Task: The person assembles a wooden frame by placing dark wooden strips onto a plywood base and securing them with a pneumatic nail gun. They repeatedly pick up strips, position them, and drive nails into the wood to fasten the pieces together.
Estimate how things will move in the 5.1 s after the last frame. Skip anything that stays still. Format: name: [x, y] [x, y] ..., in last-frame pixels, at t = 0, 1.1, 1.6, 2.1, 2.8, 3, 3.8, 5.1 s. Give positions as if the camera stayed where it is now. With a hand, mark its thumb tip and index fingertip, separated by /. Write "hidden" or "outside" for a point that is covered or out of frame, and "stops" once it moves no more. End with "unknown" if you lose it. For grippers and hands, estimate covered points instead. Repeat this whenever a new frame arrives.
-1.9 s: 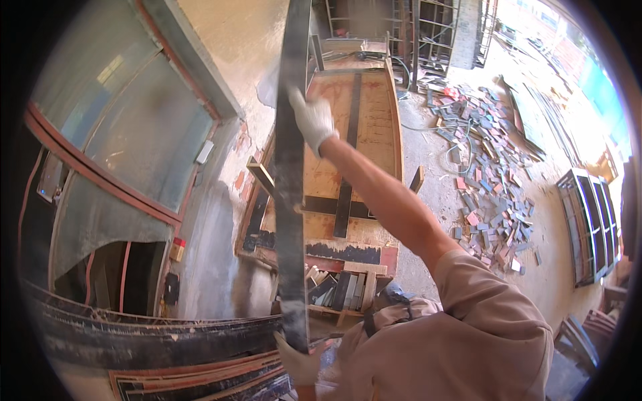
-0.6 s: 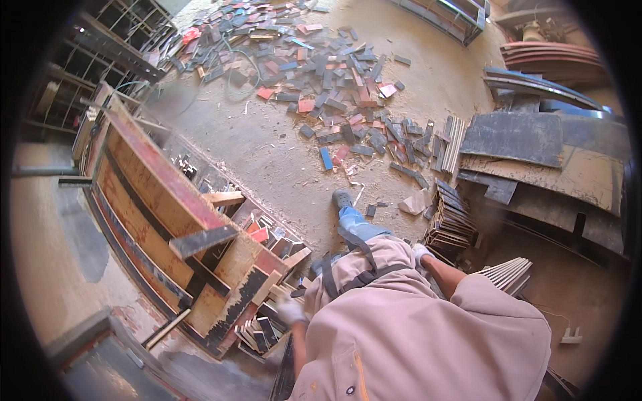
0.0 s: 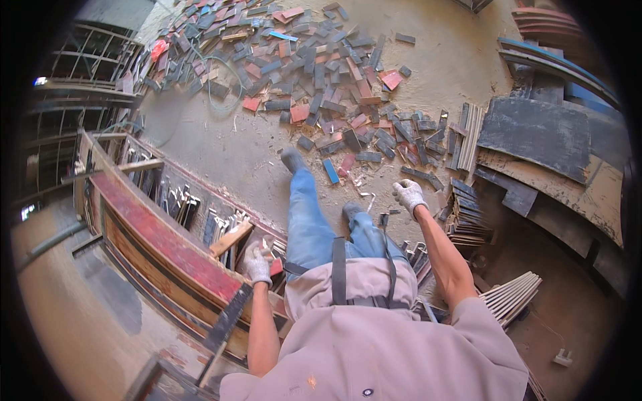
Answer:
stacked dark plywood blocks: hidden [340, 132] [353, 117] [344, 118] [291, 121] [254, 120] [125, 220] hidden
red and blue plywood offcuts: hidden [332, 102] [332, 102] [310, 120] [264, 162] [235, 185] [246, 302] hidden
left hand: [255, 248]/[258, 243] [321, 138]/[323, 136] [322, 133]/[323, 130] [318, 125]/[318, 121] [197, 130]/[217, 118] [178, 175]/[184, 173] [188, 265]/[187, 273] [128, 106]/[130, 105]
right hand: [394, 184]/[395, 187] [337, 124]/[343, 110] [336, 105]/[349, 110] [326, 105]/[341, 109] [239, 111]/[244, 115] [217, 140]/[220, 134] [100, 216]/[97, 215] [176, 85]/[179, 74]

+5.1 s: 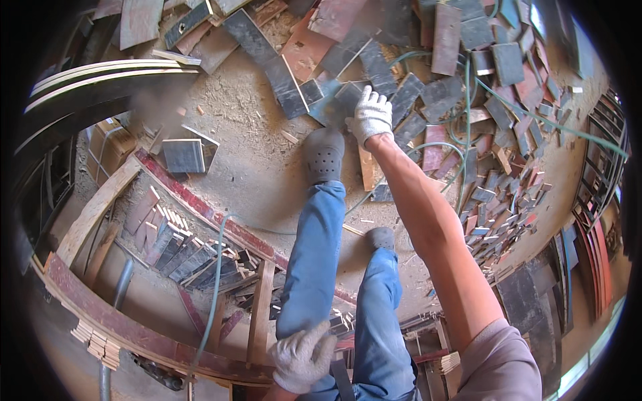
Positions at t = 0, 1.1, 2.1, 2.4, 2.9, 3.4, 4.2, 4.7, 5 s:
short dark plywood block: hidden hidden outside [308, 399] hidden hidden [294, 383] stops
short dark plywood block: [353, 100] [351, 62] outside outside [261, 384] [269, 385] [282, 386] stops
dark crosspiece with upright ends: [214, 385] [214, 385] [214, 385] [214, 385] [214, 385] [214, 385] [214, 385] [212, 381] [208, 365]
left hand: [331, 339]/[324, 324] [346, 349]/[328, 328] outside outside [250, 393]/[242, 392] [204, 397]/[192, 388] [286, 393]/[281, 385] [285, 384]/[285, 378] [283, 378]/[284, 372]
right hand: [350, 119]/[370, 89] [350, 65]/[336, 53] outside outside/[241, 399] [247, 391]/[252, 387] outside outside [227, 383]/[220, 377] [211, 359]/[204, 361]

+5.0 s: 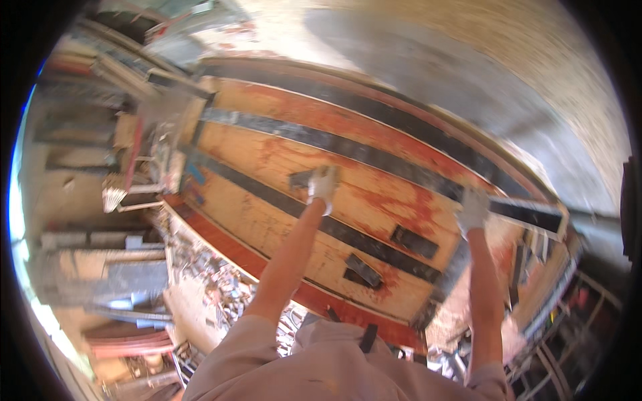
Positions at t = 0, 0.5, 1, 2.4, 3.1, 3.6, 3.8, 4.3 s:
long dark wooden strip: [336, 144] [351, 142] [347, 140] [414, 159] stops
left hand: [334, 164]/[334, 164] [366, 155]/[368, 159] [350, 146]/[353, 149] [432, 187]/[445, 168] [483, 198]/[487, 180] [476, 209]/[480, 193] [477, 208]/[482, 194] [472, 218]/[484, 196]
right hand: [457, 213]/[469, 182] [487, 243]/[499, 218] [478, 229]/[489, 207] [458, 241]/[482, 237] [457, 241]/[487, 236] [469, 225]/[488, 226] [468, 223]/[482, 225] [470, 219]/[486, 222]

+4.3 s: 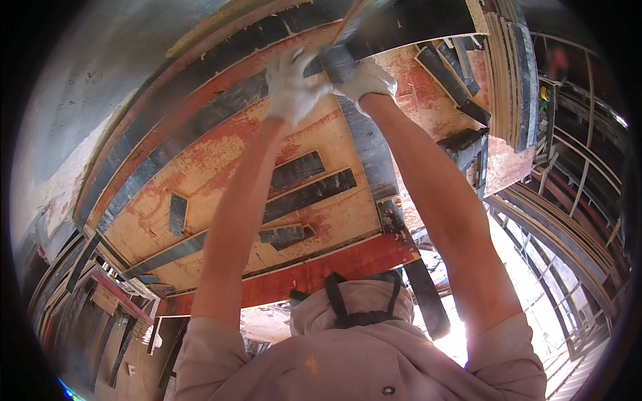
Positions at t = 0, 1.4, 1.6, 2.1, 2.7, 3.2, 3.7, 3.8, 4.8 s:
pneumatic nail gun: [465, 155] [465, 155] [465, 155] [465, 155] [460, 158] [483, 169] [361, 115] stops
stacked dark plywood blocks: [295, 171] [315, 64] [318, 63] [313, 56] [314, 56] [315, 56] [314, 55] [314, 55] [309, 59]
dark crosspiece with upright ends: [369, 145] [373, 138] [373, 139] [374, 138] [366, 162] stops
left hand: [326, 86]/[312, 53] [315, 85]/[313, 64] [317, 83]/[316, 63] [324, 68]/[308, 44] [323, 58]/[308, 49] [329, 55]/[314, 51] [328, 51]/[315, 51] [328, 51]/[316, 51] [327, 62]/[316, 49]
right hand: [328, 87]/[357, 66] [337, 88]/[365, 64] [337, 90]/[366, 69] [334, 91]/[365, 66] [444, 178]/[478, 164] [466, 182]/[469, 181] [362, 130]/[376, 93] [361, 127]/[374, 94] [365, 134]/[373, 98]

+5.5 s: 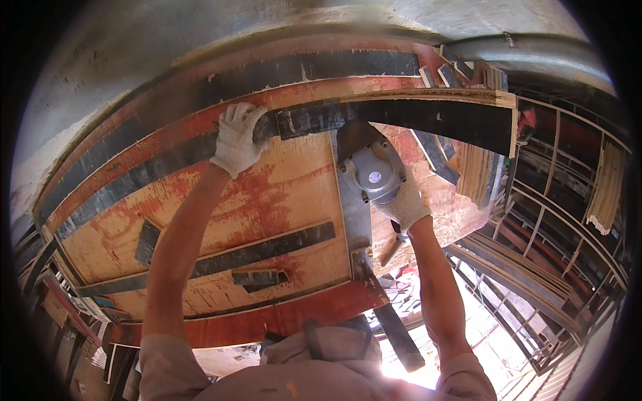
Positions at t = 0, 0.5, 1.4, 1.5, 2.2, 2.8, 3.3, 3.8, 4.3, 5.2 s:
pneumatic nail gun: [371, 168] [390, 173] [356, 172] [358, 172] [394, 191] [400, 247] [395, 249] [396, 231] [366, 206] [356, 199]
short dark plywood block: [255, 277] [255, 277] [255, 277] [255, 277] [255, 277] [254, 276] [316, 158] [340, 115] [349, 107] [347, 103]
left hand: [268, 147]/[269, 108] [292, 143]/[286, 111] [289, 142]/[283, 112] [289, 142]/[283, 112] [288, 136]/[281, 109] [257, 287]/[248, 270] [318, 158]/[306, 146] [348, 112]/[333, 105] [356, 123]/[342, 96] [358, 120]/[347, 82]
right hand: [367, 194]/[386, 161] [367, 192]/[371, 188] [338, 188]/[328, 179] [340, 188]/[330, 181] [377, 202]/[369, 193] [385, 260]/[377, 249] [378, 261]/[384, 277] [371, 241]/[373, 256] [343, 204]/[341, 216] [327, 201]/[327, 215]

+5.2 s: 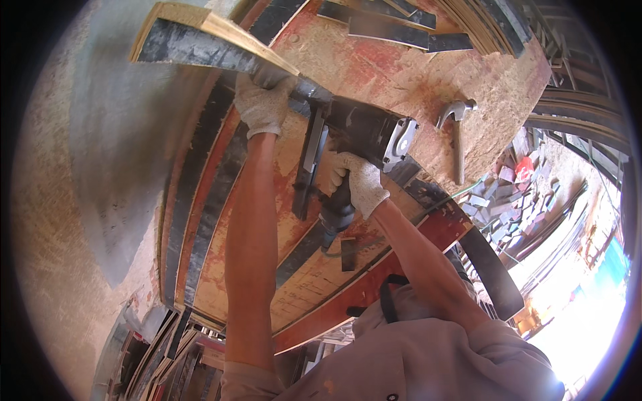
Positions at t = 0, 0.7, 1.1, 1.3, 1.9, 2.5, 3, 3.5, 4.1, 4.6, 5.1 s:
pneumatic nail gun: [356, 140] [337, 128] [334, 124] [354, 135] hidden [548, 173] [488, 155] [454, 149] [443, 150] [461, 165] [454, 187]
short dark plywood block: [348, 255] [348, 255] [348, 255] [348, 255] [348, 240] [423, 191] [428, 193] [428, 192] [429, 191] [439, 233] [439, 233]
left hand: [297, 77]/[262, 62] [158, 21]/outside [171, 12]/outside [182, 21]/[191, 6] [357, 240]/[339, 237] [417, 181]/[420, 183] [426, 192]/[421, 196] [428, 190]/[423, 196] [427, 192]/[423, 196] [481, 278]/[472, 265] [500, 269]/[494, 269]
right hand: [337, 158]/[345, 171] [310, 153]/[320, 171] [310, 153]/[319, 168] [328, 158]/[339, 175] unknown

